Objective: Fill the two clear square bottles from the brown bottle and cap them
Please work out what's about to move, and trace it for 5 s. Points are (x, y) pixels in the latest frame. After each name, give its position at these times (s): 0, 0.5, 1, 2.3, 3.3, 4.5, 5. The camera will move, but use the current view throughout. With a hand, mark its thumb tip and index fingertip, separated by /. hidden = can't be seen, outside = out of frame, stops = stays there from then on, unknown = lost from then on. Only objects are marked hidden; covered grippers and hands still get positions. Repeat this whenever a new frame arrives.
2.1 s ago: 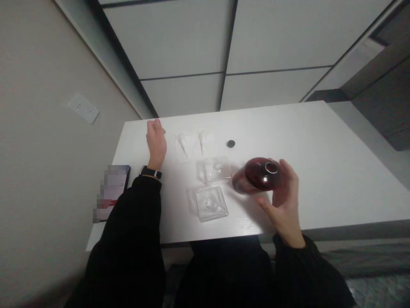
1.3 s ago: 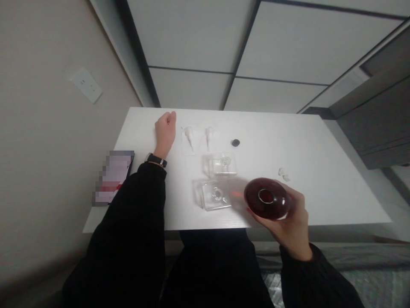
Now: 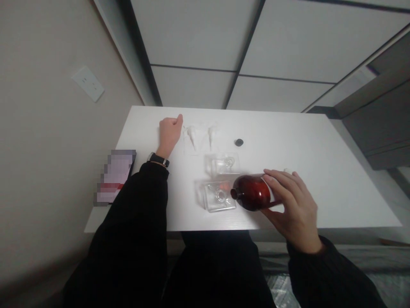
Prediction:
right hand: (258, 194)/(262, 176) (260, 193)/(259, 176) (261, 191)/(258, 175) (265, 189)/(261, 177) stops

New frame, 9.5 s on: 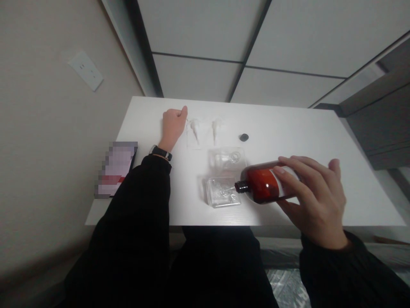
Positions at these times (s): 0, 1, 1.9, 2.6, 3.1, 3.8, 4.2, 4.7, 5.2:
large brown bottle: (275, 181) (279, 180) (281, 180) (280, 180) (278, 182) (285, 161) stops
clear square bottle: (224, 192) (224, 192) (224, 192) (224, 192) (224, 192) (224, 192) (224, 192) (213, 190) (213, 191)
right hand: (276, 181)/(271, 168) (280, 180)/(279, 165) (278, 180)/(279, 166) (277, 181)/(278, 166) (276, 181)/(276, 164) (264, 167)/(293, 150) (270, 204)/(281, 191) (221, 204)/(223, 189) (231, 161)/(233, 147)

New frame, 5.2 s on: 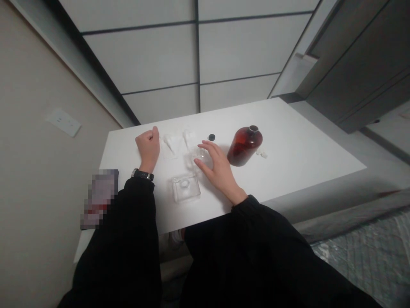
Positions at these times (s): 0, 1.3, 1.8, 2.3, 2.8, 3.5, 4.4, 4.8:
large brown bottle: (244, 146) (245, 160) (243, 159) (241, 158) (242, 158) (244, 155) (249, 150) (252, 147)
clear square bottle: (204, 157) (213, 178) stops
right hand: (198, 159)/(197, 148) (236, 171)/(241, 142) (236, 167)/(231, 145) (238, 163)/(229, 146) (237, 162)/(227, 146) (239, 159)/(227, 146) (242, 156)/(229, 144) (245, 154)/(229, 143)

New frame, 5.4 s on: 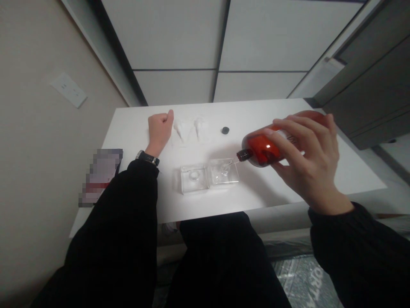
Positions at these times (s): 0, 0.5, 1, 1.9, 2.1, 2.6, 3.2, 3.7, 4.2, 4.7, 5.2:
large brown bottle: (286, 139) (288, 137) (292, 136) (288, 138) (287, 138) (280, 140) (278, 141) (278, 141) (279, 139) (277, 138) (276, 138)
right hand: (271, 148)/(256, 130) (273, 148)/(258, 129) (272, 146)/(266, 127) (268, 147)/(262, 131) (268, 148)/(258, 132) (264, 149)/(251, 137) (262, 149)/(250, 139) (263, 149)/(247, 140) (264, 148)/(250, 137) (265, 147)/(248, 138) (264, 149)/(244, 141)

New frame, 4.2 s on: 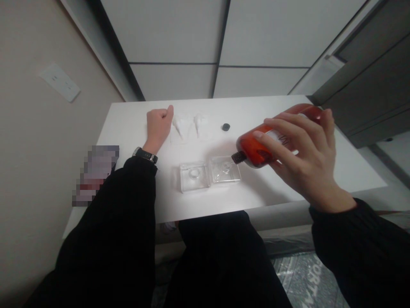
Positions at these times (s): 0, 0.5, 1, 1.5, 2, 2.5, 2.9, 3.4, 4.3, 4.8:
large brown bottle: (281, 137) (280, 135) (278, 135) (273, 135) (269, 134) (262, 133) (261, 132) (258, 131) (270, 142) (248, 137)
right hand: (265, 146)/(251, 134) (265, 145)/(249, 135) (264, 147)/(244, 139) (262, 148)/(239, 140) (262, 146)/(232, 143) (259, 144)/(223, 146) (257, 144)/(219, 148) (243, 151)/(217, 148) (262, 153)/(230, 143) (235, 141)/(255, 119)

